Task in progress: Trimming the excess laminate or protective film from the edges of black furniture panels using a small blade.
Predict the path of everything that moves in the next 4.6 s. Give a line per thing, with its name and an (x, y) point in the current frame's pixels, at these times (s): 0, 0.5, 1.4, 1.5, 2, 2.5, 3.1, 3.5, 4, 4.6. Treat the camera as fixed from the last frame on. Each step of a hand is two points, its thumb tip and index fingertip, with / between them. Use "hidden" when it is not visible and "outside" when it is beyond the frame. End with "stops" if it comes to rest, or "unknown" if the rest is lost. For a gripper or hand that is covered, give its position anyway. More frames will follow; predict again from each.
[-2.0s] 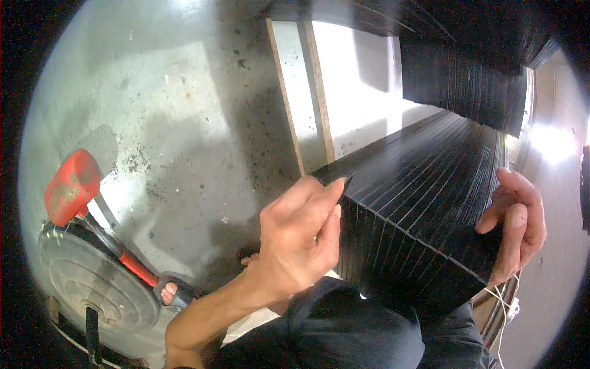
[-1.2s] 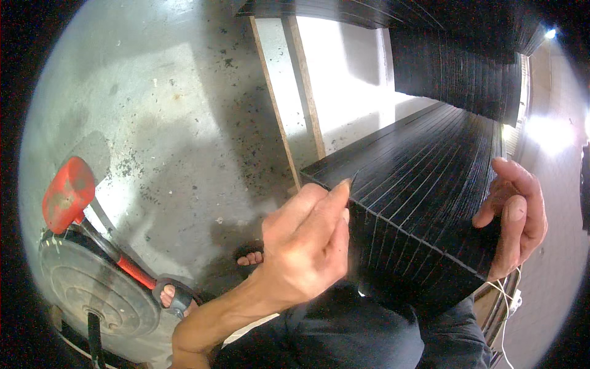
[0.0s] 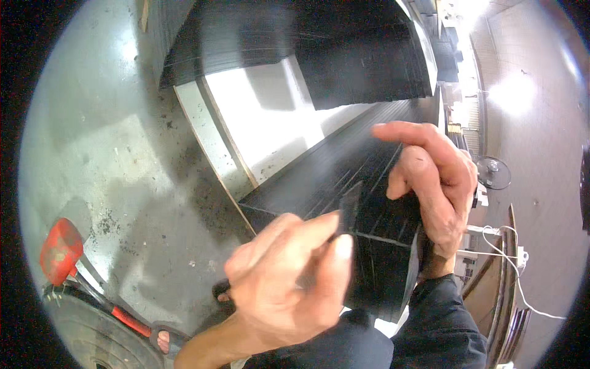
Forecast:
small black trimming blade: (348, 210) (369, 228) (200, 202) (198, 206) (186, 210) (172, 213) (172, 213) (181, 202) (208, 206) (253, 201)
left hand: (338, 241)/(334, 218) (343, 221)/(331, 213) (207, 204)/(204, 201) (201, 212)/(197, 209) (202, 204)/(194, 189) (277, 199)/(281, 191) (211, 195)/(202, 186) (176, 212)/(169, 199) (200, 204)/(201, 199) (262, 201)/(258, 206)
right hand: (413, 149)/(382, 135) (405, 143)/(383, 133) (423, 136)/(391, 119) (427, 141)/(394, 122) (423, 145)/(391, 126) (423, 143)/(394, 121) (425, 144)/(392, 121) (419, 143)/(385, 121) stops

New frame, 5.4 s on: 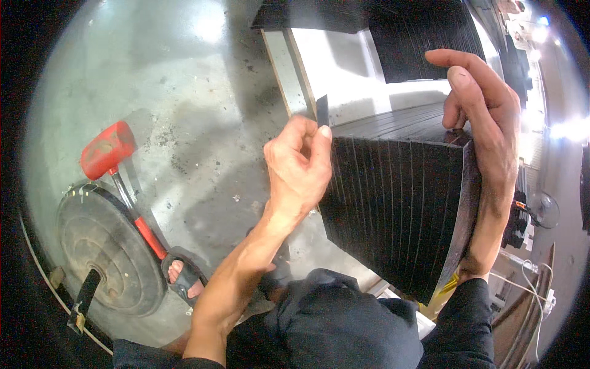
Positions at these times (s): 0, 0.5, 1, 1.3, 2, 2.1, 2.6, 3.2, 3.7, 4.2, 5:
small black trimming blade: (322, 114) (322, 114) (320, 111) (300, 114) (295, 128) (296, 128) (290, 132) (296, 127) (292, 126) (288, 127) (310, 131)
left hand: (324, 129)/(318, 139) (322, 126)/(317, 136) (322, 127)/(317, 138) (304, 127)/(298, 133) (299, 142)/(295, 129) (301, 143)/(297, 131) (296, 145)/(290, 132) (302, 141)/(297, 128) (301, 140)/(296, 131) (296, 140)/(292, 131) (312, 149)/(311, 135)
right hand: (459, 66)/(432, 58) (463, 61)/(435, 57) (458, 70)/(438, 63) (455, 67)/(436, 64) (460, 65)/(446, 61) stops

